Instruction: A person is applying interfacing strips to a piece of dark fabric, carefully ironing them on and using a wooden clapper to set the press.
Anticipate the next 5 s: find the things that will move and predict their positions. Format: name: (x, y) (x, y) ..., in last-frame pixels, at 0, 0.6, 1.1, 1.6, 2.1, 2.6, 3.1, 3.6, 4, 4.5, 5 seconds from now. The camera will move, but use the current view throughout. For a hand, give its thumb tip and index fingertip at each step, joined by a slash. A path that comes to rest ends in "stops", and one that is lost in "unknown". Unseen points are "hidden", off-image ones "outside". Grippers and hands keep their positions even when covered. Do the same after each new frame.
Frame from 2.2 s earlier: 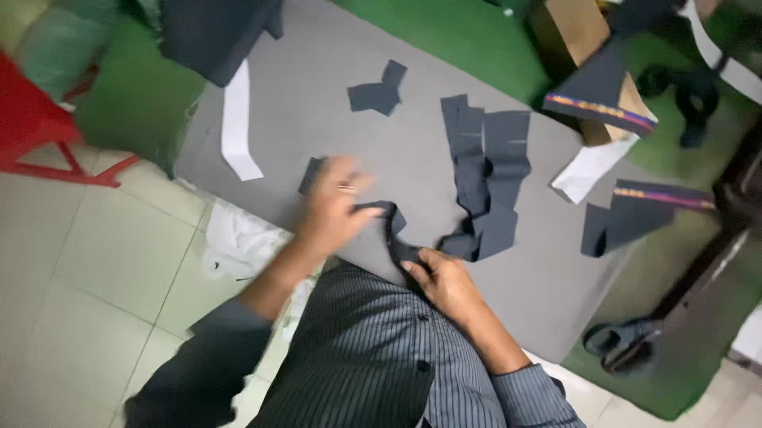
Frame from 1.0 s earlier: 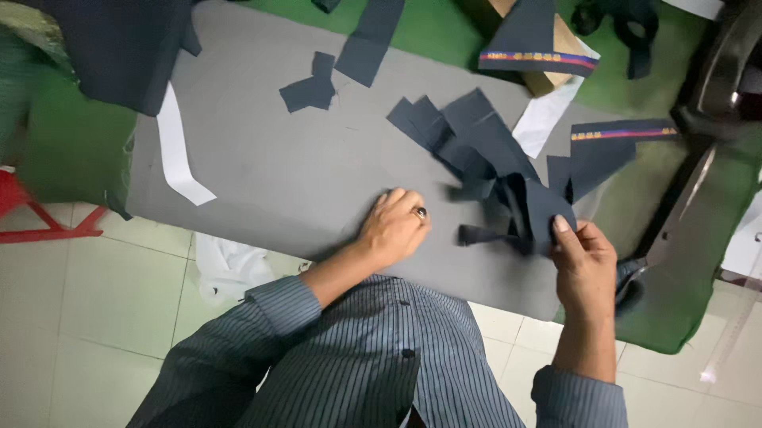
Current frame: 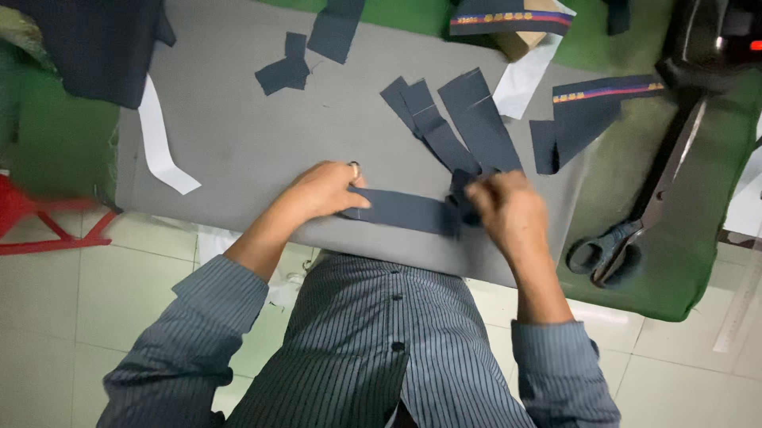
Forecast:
tapered dark fabric strip: (480, 121) (480, 121) (480, 121) (484, 136) (500, 181) (464, 230) (383, 237) (407, 203) stops
chalk-marked dark fabric strip: (399, 210) (405, 211) (405, 211) (405, 211) (398, 209) (405, 206) (369, 95) stops
bunch of dark fabric scraps: (441, 143) (452, 149) (239, 57) (224, 88) stops
left hand: (368, 201)/(363, 193) (398, 109)/(439, 137) (242, 32)/(211, 20) (356, 166)/(355, 157) (421, 218)/(419, 208) (399, 209)/(397, 199) (451, 182)/(458, 150) (373, 190)/(371, 183) (367, 185)/(372, 174) (349, 182)/(353, 189) (350, 194)/(355, 197)
right hand: (466, 192)/(476, 191) (461, 140)/(466, 127) (470, 187)/(474, 183) (513, 194)/(534, 190) (527, 196)/(537, 187) (488, 233)/(485, 225) (423, 244)/(418, 240) (466, 209)/(467, 204) (478, 206)/(482, 195) (475, 215)/(473, 214) (477, 215)/(468, 215)

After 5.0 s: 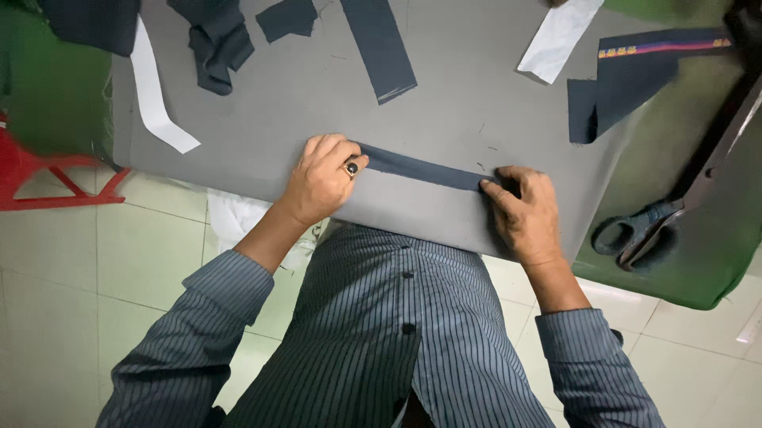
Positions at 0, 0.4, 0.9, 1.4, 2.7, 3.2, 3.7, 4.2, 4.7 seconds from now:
steam iron: hidden hidden hidden hidden hidden (616, 193) (583, 198) (509, 196) (455, 206)
tapered dark fabric strip: (423, 170) (415, 168) (417, 166) (416, 166) (407, 166) stops
left hand: (357, 159)/(362, 163) (453, 212)/(458, 188) (465, 219)/(473, 180) (465, 219)/(470, 174) (460, 224)/(476, 180) (461, 224)/(475, 182) (445, 225)/(450, 181) (328, 152)/(310, 141) (353, 145)/(343, 151)
right hand: (494, 187)/(484, 187) (502, 189)/(481, 186) (512, 193)/(491, 186) (510, 195)/(491, 180) unknown

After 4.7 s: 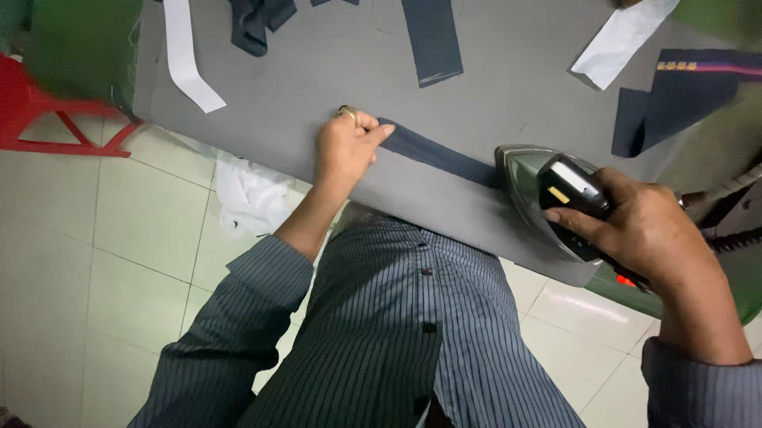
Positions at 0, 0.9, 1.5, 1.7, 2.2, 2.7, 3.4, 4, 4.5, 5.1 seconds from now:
steam iron: (560, 202) (550, 195) (560, 210) (535, 197) (447, 162) (403, 138) (500, 180) (616, 240) (477, 200) (511, 192)
tapered dark fabric strip: (438, 155) (435, 156) (437, 156) (430, 152) (392, 136) (398, 140) (408, 146) (447, 158) (423, 147) (416, 146)
left hand: (389, 128)/(377, 132) (386, 135)/(373, 140) (385, 137)/(374, 139) (385, 135)/(373, 138) (378, 131)/(363, 133) (317, 130)/(308, 135) (365, 127)/(364, 106) (386, 134)/(382, 118) (388, 130)/(382, 127) (367, 119)/(377, 126)
right hand: (553, 215)/(580, 196) (539, 215)/(596, 206) (558, 227)/(600, 218) (523, 214)/(568, 203) (428, 182)/(480, 157) (369, 157)/(426, 133) (484, 205)/(523, 170) (600, 233)/(645, 245) (453, 237)/(510, 215) (490, 210)/(542, 194)

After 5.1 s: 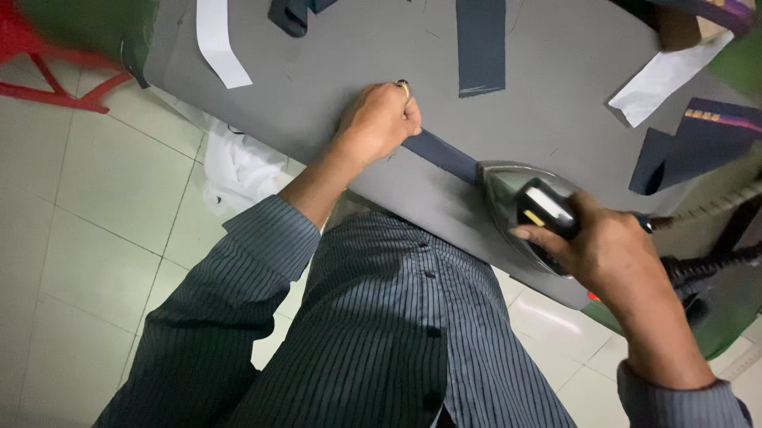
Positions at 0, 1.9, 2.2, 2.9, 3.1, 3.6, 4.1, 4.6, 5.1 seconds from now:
steam iron: (538, 216) (494, 156) (484, 159) (537, 203) (553, 222) (617, 274) (649, 301) (572, 262) (587, 230)
wooden clapper block: (688, 29) hidden outside (376, 127) (393, 131) (455, 166) (503, 189) (409, 137) (395, 136)
tapered dark fabric strip: (446, 156) (505, 152) stops
right hand: (518, 232)/(567, 222) (455, 149)/(468, 152) (417, 154)/(449, 145) (510, 203)/(544, 195) (535, 227)/(569, 227) (605, 256)/(630, 283) (658, 276)/(661, 302) (566, 247)/(584, 251) (565, 224)/(601, 223)

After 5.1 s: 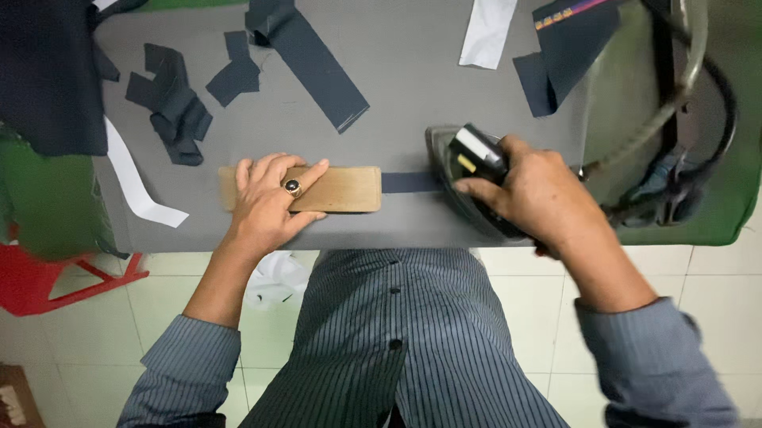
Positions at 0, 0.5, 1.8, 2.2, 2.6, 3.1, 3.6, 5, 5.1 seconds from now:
steam iron: (482, 178) (415, 177) (436, 190) (539, 192) (619, 171) outside outside outside outside
wooden clapper block: (301, 189) (256, 193) (305, 190) (381, 184) (417, 181) (454, 176) (485, 156) (504, 89) (504, 89)
tapered dark fabric strip: (407, 182) (407, 182) (407, 182) (407, 182) (407, 182) (407, 182) (407, 182) (403, 180) (380, 175)
left hand: (321, 216)/(327, 166) (276, 221)/(267, 166) (321, 217)/(325, 165) (399, 212)/(410, 158) (443, 206)/(461, 152) (486, 195)/(497, 139) (508, 172)/(517, 132) (390, 162)/(378, 141) (368, 151)/(353, 134)
right hand: (455, 186)/(495, 164) (420, 212)/(426, 185) (454, 210)/(476, 182) (552, 180)/(576, 200) (613, 154)/(610, 179) outside outside (389, 222)/(393, 207) (381, 216)/(384, 217)

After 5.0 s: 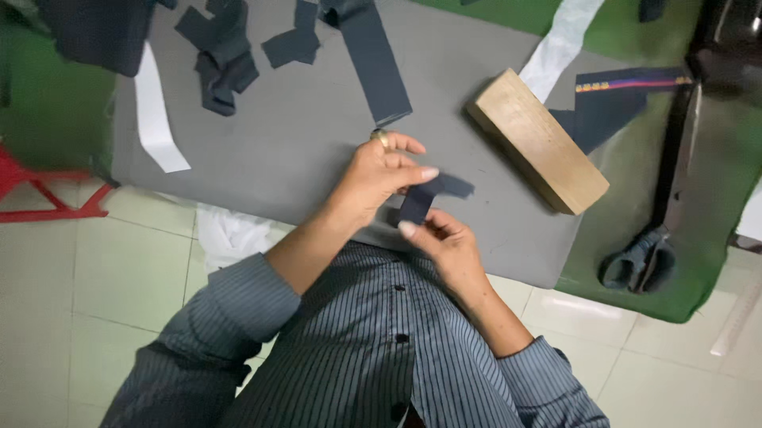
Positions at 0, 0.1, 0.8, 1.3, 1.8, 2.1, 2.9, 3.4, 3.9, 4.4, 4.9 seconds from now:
large tailor's scissors: (667, 208) (667, 208) (667, 208) (663, 209) (558, 245) (498, 283) (485, 259) (486, 256) (490, 257) (487, 259) (473, 250)
tapered dark fabric strip: (429, 193) (411, 181) (366, 165) stops
left hand: (428, 173)/(419, 150) (413, 157)/(398, 137) (307, 112)/(274, 87) (412, 234)/(406, 205) (390, 228)/(389, 223) (402, 232)/(405, 230) (417, 214)/(422, 221) (418, 216)/(423, 224) stops
right hand: (405, 227)/(410, 215) (401, 219)/(403, 221) (526, 217)/(533, 227) (626, 272)/(666, 245) (602, 345)/(595, 330) (547, 343)/(561, 345) (528, 318)/(523, 308) (531, 317)/(529, 302) (530, 321)/(530, 306) (526, 320)/(519, 310) (511, 309)/(507, 302)

